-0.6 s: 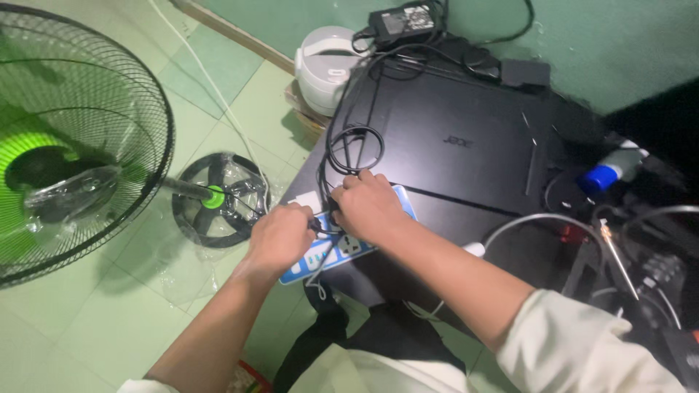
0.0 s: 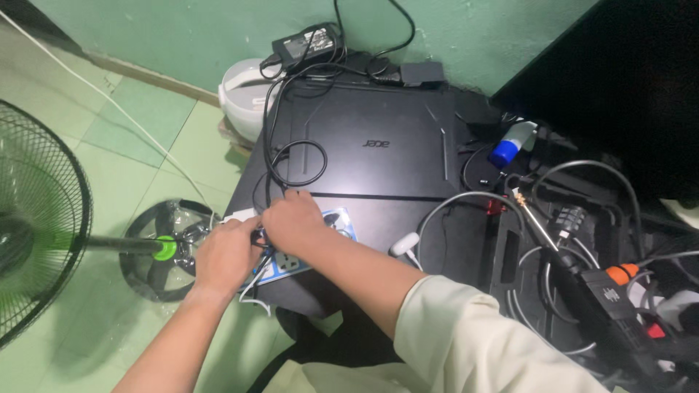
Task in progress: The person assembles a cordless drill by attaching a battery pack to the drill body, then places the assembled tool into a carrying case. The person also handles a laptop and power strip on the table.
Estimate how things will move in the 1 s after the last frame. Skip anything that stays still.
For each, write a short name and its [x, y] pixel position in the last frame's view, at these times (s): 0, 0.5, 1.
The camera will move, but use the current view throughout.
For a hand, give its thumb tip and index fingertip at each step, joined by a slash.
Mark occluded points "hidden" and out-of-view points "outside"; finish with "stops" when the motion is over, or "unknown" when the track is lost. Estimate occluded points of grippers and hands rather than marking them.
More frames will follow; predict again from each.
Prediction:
black power cord with plug: [277, 207] [276, 205] [329, 171]
left hand: [255, 241]/[259, 221] [263, 252]/[258, 233] [246, 270]/[271, 228]
right hand: [270, 239]/[279, 225] [275, 237]/[275, 227] [328, 170]/[331, 166]

